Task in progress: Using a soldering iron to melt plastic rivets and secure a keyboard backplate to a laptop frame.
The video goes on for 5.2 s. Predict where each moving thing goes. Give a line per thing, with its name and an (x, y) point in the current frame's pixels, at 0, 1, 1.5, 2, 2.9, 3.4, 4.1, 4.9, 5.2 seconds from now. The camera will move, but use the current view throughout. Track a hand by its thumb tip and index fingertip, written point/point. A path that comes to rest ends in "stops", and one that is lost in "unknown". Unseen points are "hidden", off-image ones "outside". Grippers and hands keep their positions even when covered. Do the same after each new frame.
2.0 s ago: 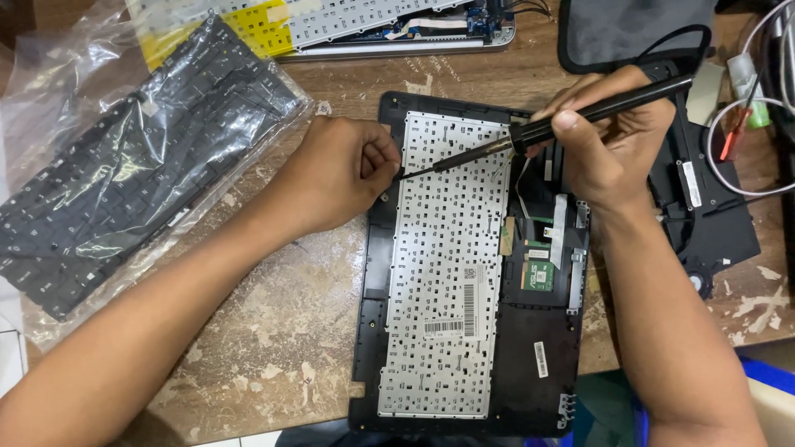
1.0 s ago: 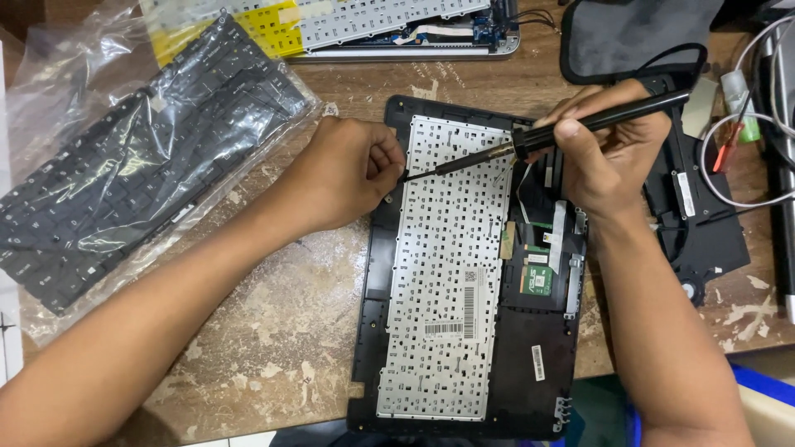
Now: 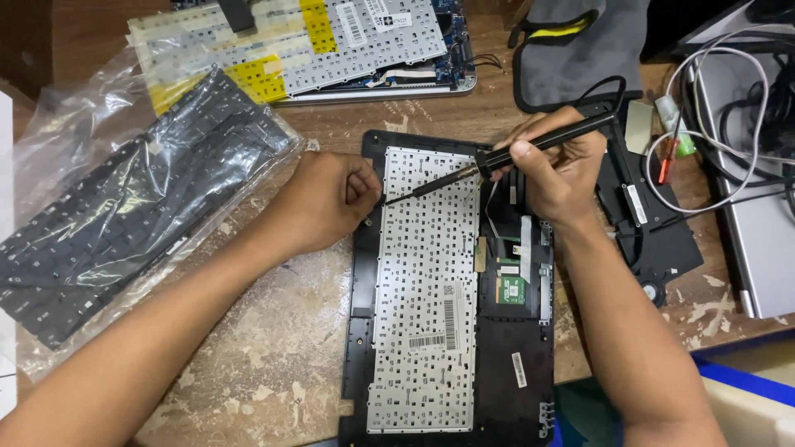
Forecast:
black soldering iron: (501, 156) (500, 157) (503, 157) (504, 156) (506, 155) (504, 152) (513, 147) (522, 145) (523, 147)
small black plastic piece: (379, 202) (380, 202) (379, 202) (370, 198) (352, 190) (352, 190) (352, 190) hidden hidden
left hand: (372, 199)/(377, 196) (369, 197)/(376, 197) (371, 197)/(374, 195) (360, 187)/(358, 181) (358, 241)/(350, 240) (370, 250)/(353, 261) (375, 258)/(373, 272) (398, 221)/(392, 231) (383, 228)/(368, 235)
right hand: (510, 142)/(518, 141) (510, 138)/(518, 137) (513, 138)/(523, 137) (514, 137)/(524, 136) (517, 136)/(525, 136) (516, 136)/(521, 141) (530, 128)/(536, 133) (547, 127)/(550, 129) (547, 130)/(553, 130)

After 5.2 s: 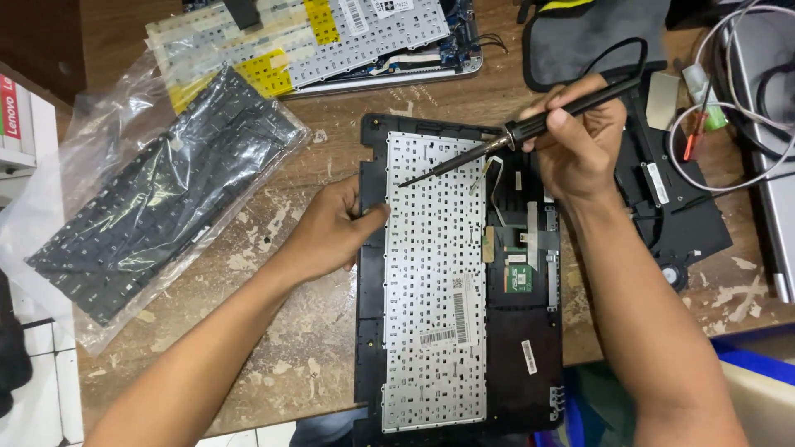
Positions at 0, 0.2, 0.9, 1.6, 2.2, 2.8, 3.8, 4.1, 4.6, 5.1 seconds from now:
black soldering iron: (524, 130) (519, 132) (504, 143) (499, 146) (496, 145) (498, 143) (503, 146) stops
left hand: (388, 215)/(372, 222) (383, 212)/(385, 212) (387, 210)/(393, 213) (382, 206)/(389, 199) (380, 204)/(388, 194) (380, 203)/(389, 195) (386, 205)/(387, 198) (387, 204)/(387, 200) (392, 207)/(388, 201) (392, 219)/(388, 207)
right hand: (548, 112)/(555, 112) (545, 117)/(550, 112) (522, 132)/(527, 123) (518, 132)/(524, 123) (514, 133)/(521, 125) (515, 131)/(523, 122) (513, 132)/(525, 126) (518, 134)/(532, 128) (517, 129)/(528, 129) (519, 120)/(529, 132)

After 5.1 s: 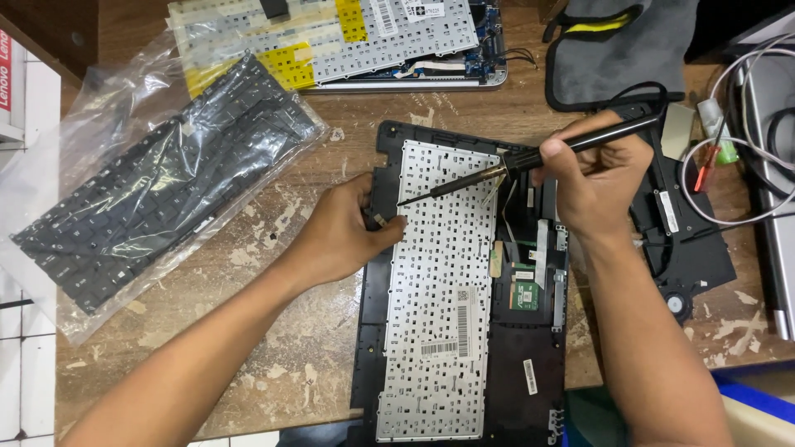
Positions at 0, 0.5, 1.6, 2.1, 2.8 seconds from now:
black soldering iron: (529, 159) (528, 155) (540, 147) stops
left hand: (407, 226)/(403, 213) (407, 219)/(412, 196) (405, 208)/(411, 196) (404, 207)/(415, 190) (389, 217)/(374, 238)
right hand: (548, 137)/(553, 150) (544, 133)/(556, 149) (569, 120)/(573, 143) stops

